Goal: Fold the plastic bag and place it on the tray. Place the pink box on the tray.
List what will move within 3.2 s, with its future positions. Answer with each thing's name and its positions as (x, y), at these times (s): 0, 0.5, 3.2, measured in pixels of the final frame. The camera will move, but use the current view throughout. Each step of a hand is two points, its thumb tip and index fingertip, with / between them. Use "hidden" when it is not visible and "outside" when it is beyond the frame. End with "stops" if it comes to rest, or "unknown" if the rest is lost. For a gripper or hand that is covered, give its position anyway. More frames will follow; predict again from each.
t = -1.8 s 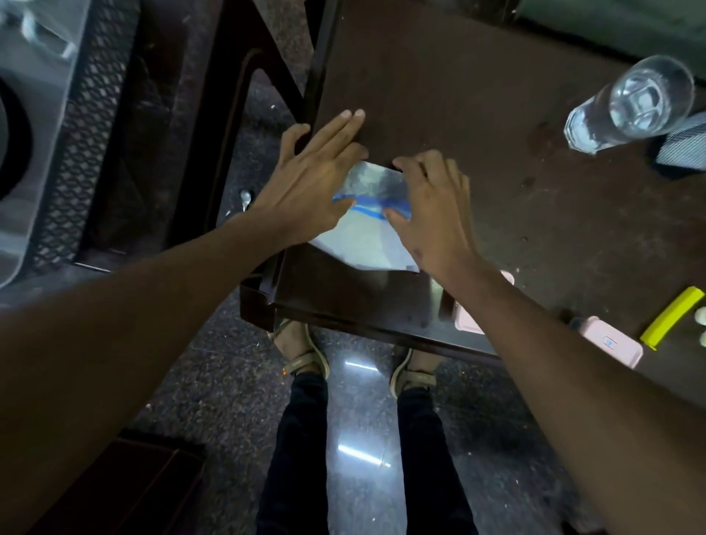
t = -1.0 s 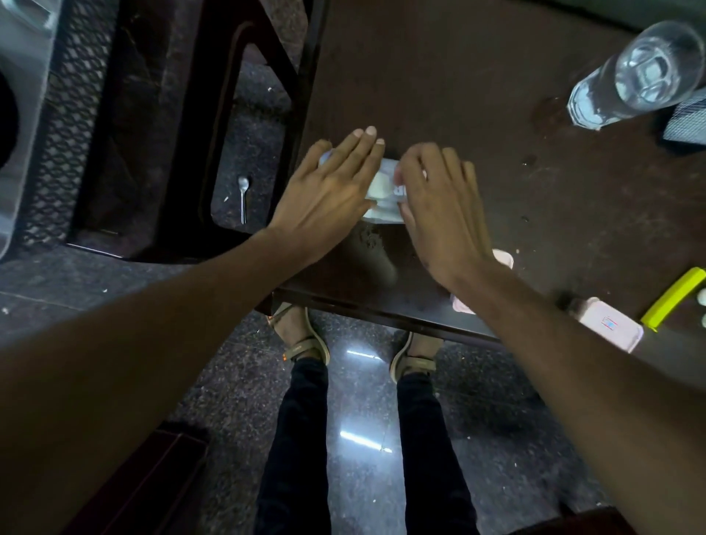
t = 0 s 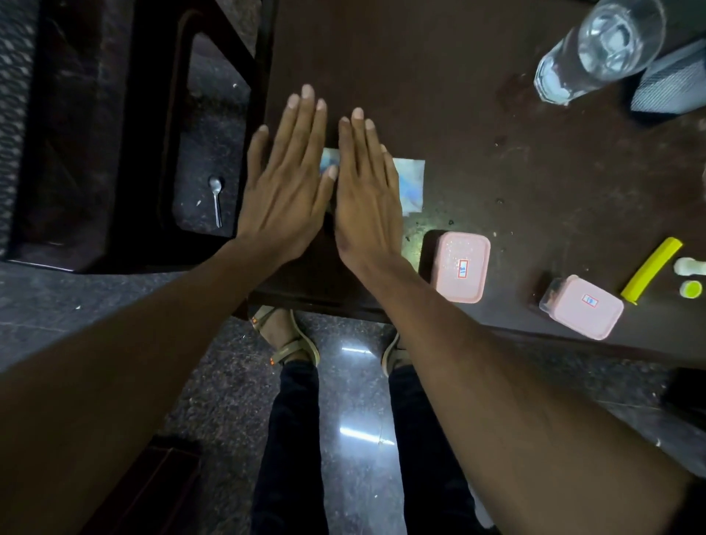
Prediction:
clear plastic zip bag with blue strip: (399, 183) (342, 179) hidden
left hand: (328, 159)/(312, 98) (325, 166)/(313, 107) (310, 132)/(315, 144)
right hand: (343, 172)/(357, 124) (366, 154)/(394, 109) (431, 150)/(408, 132)

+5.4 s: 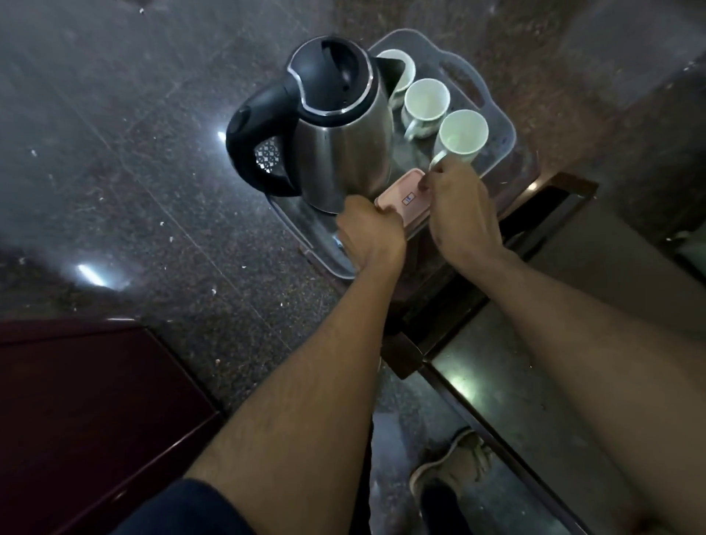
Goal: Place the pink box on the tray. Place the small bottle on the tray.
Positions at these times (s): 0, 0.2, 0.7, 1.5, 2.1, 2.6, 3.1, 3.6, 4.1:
pink lidded box: hidden hidden outside outside (704, 440) (400, 190) (355, 242) (364, 240) (364, 240)
left hand: (383, 209)/(373, 212) (371, 204)/(359, 209) (609, 374)/(597, 378) outside (667, 421)/(656, 416) (360, 193)/(358, 204) (326, 242)/(315, 247) (388, 237)/(376, 237) outside/(699, 448)
right hand: (430, 192)/(427, 194) (433, 188)/(430, 188) outside/(696, 419) outside outside (448, 177)/(426, 146) (379, 237)/(374, 228) (490, 233)/(469, 211) outside

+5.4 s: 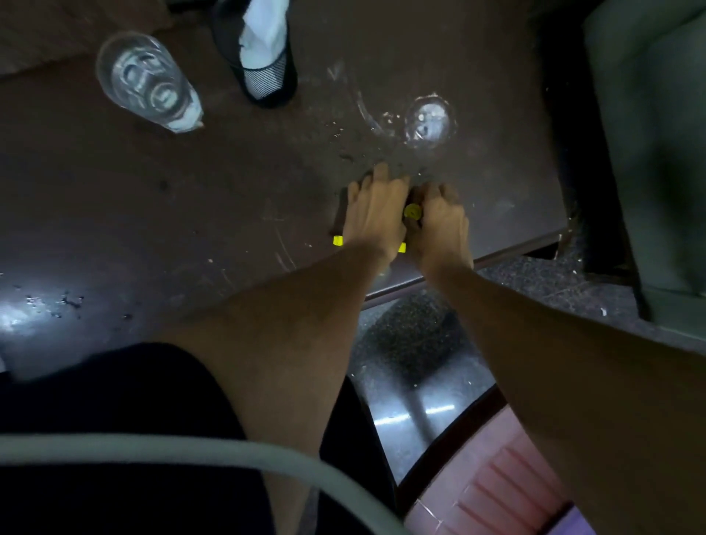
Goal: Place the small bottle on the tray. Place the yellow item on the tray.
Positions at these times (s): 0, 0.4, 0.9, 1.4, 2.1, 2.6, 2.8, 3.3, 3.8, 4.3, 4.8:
small yellow-capped bottle: (413, 213) (325, 166) outside outside outside stops
long yellow bag clip: (370, 244) (370, 244) (370, 244) (370, 244) (370, 244) (370, 244) (370, 244) (370, 244) (376, 244) (56, 237) outside
left hand: (387, 207)/(402, 195) (266, 159)/(272, 124) outside outside outside (18, 346)/(16, 332) (174, 320)/(159, 295) (324, 280)/(316, 235) (349, 260)/(346, 246) outside outside
right hand: (419, 212)/(422, 200) (323, 165)/(326, 155) outside outside outside (158, 276)/(150, 258) (325, 273)/(317, 247) (393, 283)/(400, 256) (393, 259)/(400, 237) (93, 236)/(82, 221) outside

